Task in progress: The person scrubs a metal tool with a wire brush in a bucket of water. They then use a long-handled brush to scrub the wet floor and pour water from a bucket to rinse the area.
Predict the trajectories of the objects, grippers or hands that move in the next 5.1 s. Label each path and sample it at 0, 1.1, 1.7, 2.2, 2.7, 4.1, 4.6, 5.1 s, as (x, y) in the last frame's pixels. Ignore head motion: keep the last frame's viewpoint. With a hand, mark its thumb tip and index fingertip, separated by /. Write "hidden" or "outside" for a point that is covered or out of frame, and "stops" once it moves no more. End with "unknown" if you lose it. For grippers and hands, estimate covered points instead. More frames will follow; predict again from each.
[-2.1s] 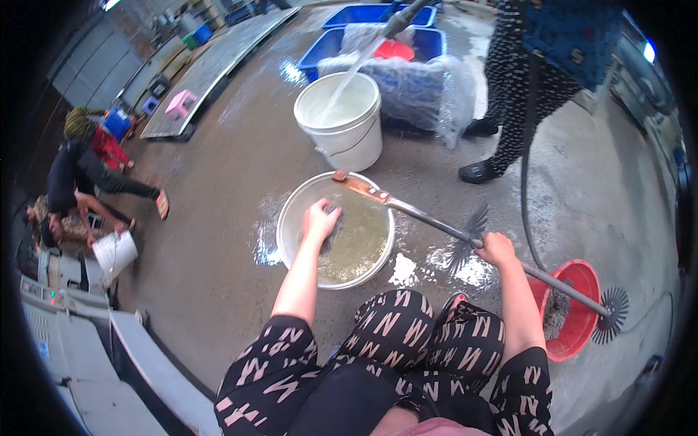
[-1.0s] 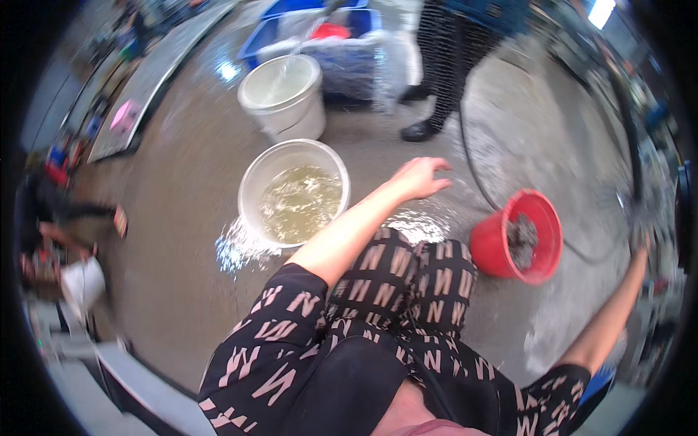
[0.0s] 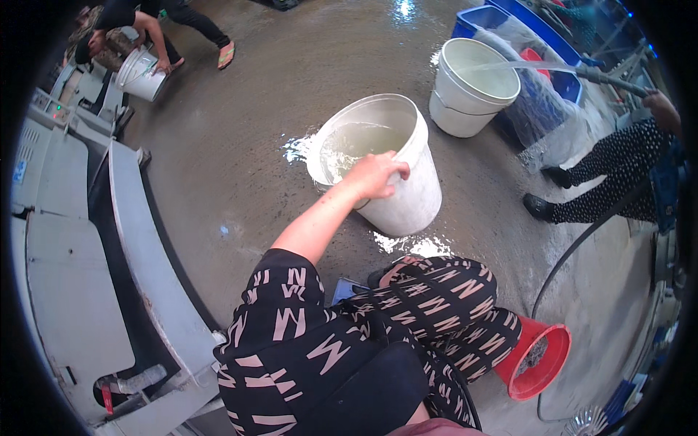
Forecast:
metal shaft with shiny finned discs: (589, 423) hidden hidden hidden hidden hidden outside hidden
white plastic bucket: (378, 163) (311, 182) (298, 172) (465, 100) (532, 143) (520, 141) stops
red bucket with grey scouring wool: (532, 358) (532, 358) (532, 358) (532, 358) (532, 358) (364, 85) (369, 77) (369, 77)
left hand: (387, 185)/(398, 176) (245, 174)/(245, 172) (239, 186)/(237, 187) (464, 156)/(470, 136) (526, 165)/(530, 160) (359, 105)/(348, 108) (403, 194)/(399, 178) (219, 215)/(218, 216)
right hand: (589, 385)/(594, 383) (587, 351)/(591, 349) (576, 424)/(579, 423) unknown

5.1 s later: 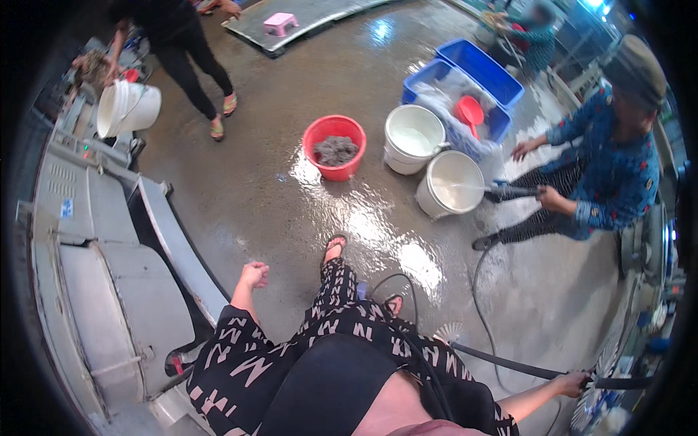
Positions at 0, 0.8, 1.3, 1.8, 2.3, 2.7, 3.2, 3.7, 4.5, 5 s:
metal shaft with shiny finned discs: (567, 378) (466, 123) outside outside (383, 8) (409, 37) (415, 10) outside outside outside
left hand: (269, 267)/(265, 265) (220, 256)/(220, 255) (237, 234)/(237, 232) (230, 137)/(230, 133) (218, 122)/(214, 122) (219, 104)/(217, 103) (255, 44)/(254, 45) (284, 18)/(283, 19) outside outside
right hand: (587, 372)/(582, 373) (482, 90)/(477, 97) outside outside (376, 7)/(378, 6) (409, 31)/(414, 33) (417, 4)/(421, 8) outside outside outside

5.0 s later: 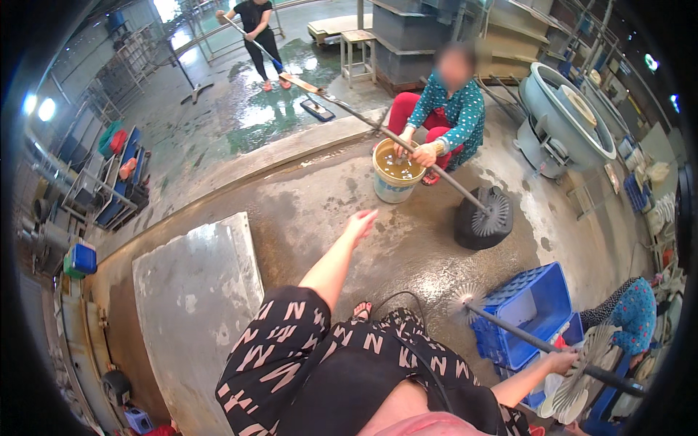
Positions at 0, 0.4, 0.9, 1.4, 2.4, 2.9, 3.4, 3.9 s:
metal shaft with shiny finned discs: (565, 358) (531, 334) (501, 282) (541, 250) (423, 104) (322, 57) (275, 45) (238, 42)
metal shaft with grey finned discs and copper tip: (401, 143) (390, 135) (376, 126) (277, 154) (143, 263) (134, 219) (126, 185) (122, 156)
left hand: (374, 213)/(369, 214) (400, 136)/(385, 142) (374, 119)/(376, 129) (267, 143)/(275, 160) (138, 265)/(152, 272) (123, 234)/(135, 234) (117, 200)/(126, 199) (116, 168)/(124, 167)
right hand: (577, 343)/(573, 347) (596, 316)/(591, 319) (600, 256)/(595, 259) (587, 214)/(580, 217) (440, 78)/(432, 84) (328, 44)/(323, 50) (278, 35)/(275, 39) (240, 32)/(237, 37)

